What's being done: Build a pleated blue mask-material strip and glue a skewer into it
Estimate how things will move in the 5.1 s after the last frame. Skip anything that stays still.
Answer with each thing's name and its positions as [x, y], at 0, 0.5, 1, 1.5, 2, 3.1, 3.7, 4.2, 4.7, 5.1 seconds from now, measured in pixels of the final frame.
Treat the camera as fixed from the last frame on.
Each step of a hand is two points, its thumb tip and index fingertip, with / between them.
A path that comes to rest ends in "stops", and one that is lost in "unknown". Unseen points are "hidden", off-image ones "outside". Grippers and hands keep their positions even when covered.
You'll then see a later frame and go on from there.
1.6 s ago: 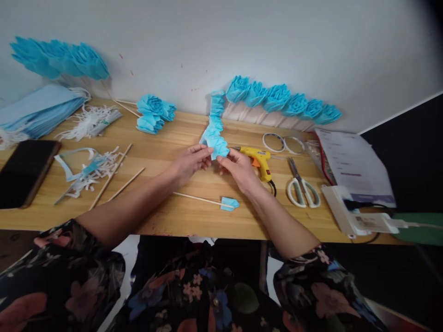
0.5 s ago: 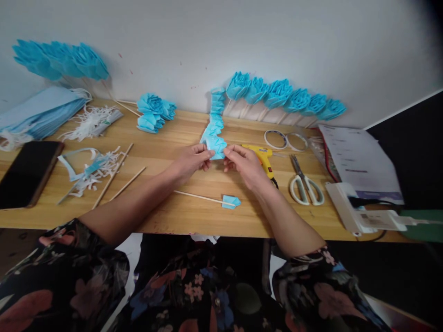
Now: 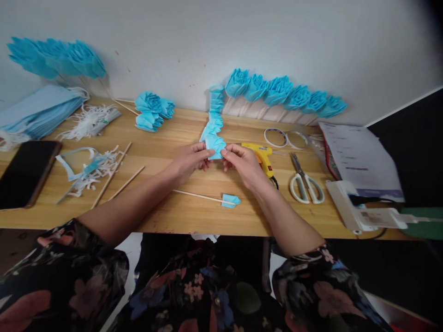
pleated blue mask-material strip: [215, 125] [215, 126] [216, 124] [216, 122] [216, 123] [215, 139] stops
left hand: [218, 152]/[213, 154] [217, 157]/[213, 161] [222, 151]/[211, 158] [221, 149]/[210, 154] [223, 153]/[213, 157] [211, 140]/[207, 151] unknown
right hand: [217, 149]/[223, 159] [215, 153]/[224, 160] [220, 150]/[228, 158] [215, 153]/[219, 155] [216, 153]/[220, 156] [225, 153]/[236, 164] [218, 157]/[230, 167] [222, 152]/[228, 164] [221, 152]/[226, 163] [228, 146]/[229, 158]

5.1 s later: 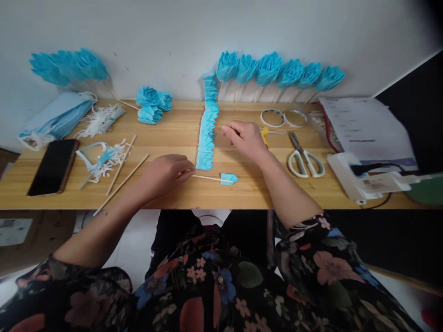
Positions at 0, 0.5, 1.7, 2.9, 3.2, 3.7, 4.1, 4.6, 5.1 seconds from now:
pleated blue mask-material strip: [208, 123] [208, 123] [207, 107] [212, 96] [214, 90] [215, 86] [208, 99] [206, 120] [207, 110]
white-handled scissors: [302, 156] [302, 156] [302, 156] [302, 156] [302, 156] [300, 156] [308, 146] [313, 145] [318, 144]
left hand: [192, 171]/[191, 175] [187, 97]/[192, 96] [212, 44]/[202, 54] [198, 34]/[190, 40] [194, 23]/[184, 33] [195, 18]/[182, 32] [192, 38]/[186, 46] [206, 58]/[203, 61] [220, 44]/[212, 55]
right hand: [221, 128]/[225, 141] [222, 126]/[226, 139] [241, 28]/[226, 45] [277, 72]/[267, 91] [259, 147]/[264, 149] [294, 160]/[293, 151] [304, 150]/[304, 145] [277, 119]/[271, 112] [226, 56]/[228, 44]

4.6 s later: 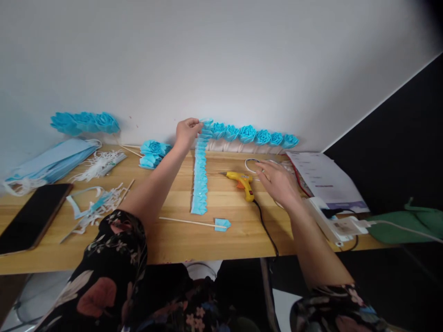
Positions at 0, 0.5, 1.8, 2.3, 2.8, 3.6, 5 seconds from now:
left hand: [202, 124]/[200, 126] [214, 123]/[208, 129] [209, 123]/[205, 128] [210, 120]/[205, 126] [210, 124]/[206, 128] [213, 122]/[211, 126] [216, 126]/[211, 131]
right hand: [258, 170]/[253, 163] [218, 129]/[218, 120] [221, 156]/[209, 146] unknown

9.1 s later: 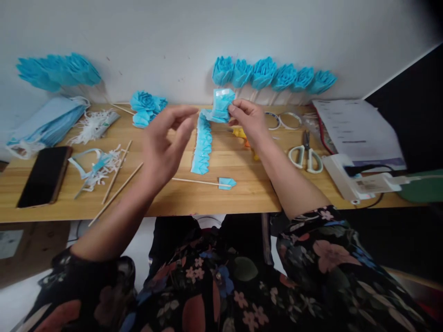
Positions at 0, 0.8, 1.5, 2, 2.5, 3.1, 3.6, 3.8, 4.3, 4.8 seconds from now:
pleated blue mask-material strip: [206, 124] [206, 134] [207, 134] [205, 135] [206, 135] [205, 136] [204, 134] stops
right hand: [226, 102]/[226, 112] [209, 126]/[219, 129] [213, 120]/[226, 127] [215, 114]/[217, 126] [214, 120]/[220, 127] [211, 123]/[217, 129] [211, 122]/[221, 131] [213, 119]/[222, 130] [215, 115]/[217, 127] [213, 120]/[222, 128]

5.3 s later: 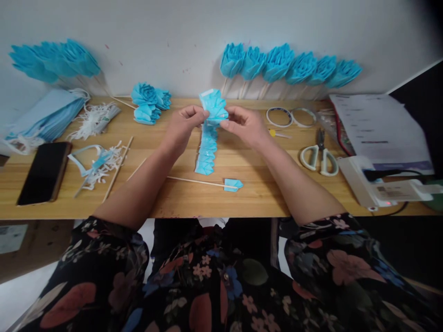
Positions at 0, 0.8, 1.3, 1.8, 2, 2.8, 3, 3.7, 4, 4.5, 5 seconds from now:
pleated blue mask-material strip: [210, 127] [211, 128] [212, 129] [211, 129] [211, 129] [211, 128] [212, 128] [237, 107] [238, 105] [217, 140] [216, 142]
left hand: [213, 108]/[204, 121] [213, 109]/[205, 122] [219, 117]/[209, 123] [209, 103]/[205, 120] [213, 110]/[210, 122] [209, 101]/[203, 115] [201, 96]/[209, 111] [220, 132]/[223, 123] [226, 128]/[229, 127] [215, 124]/[208, 137] [212, 120]/[207, 129]
right hand: [217, 119]/[222, 121] [221, 113]/[223, 122] [219, 119]/[227, 126] [218, 120]/[223, 124] [220, 117]/[228, 125] [216, 122]/[220, 123] [226, 108]/[230, 117] [256, 85]/[251, 99] [259, 84]/[254, 86] [218, 120]/[223, 123] [220, 117]/[223, 127]

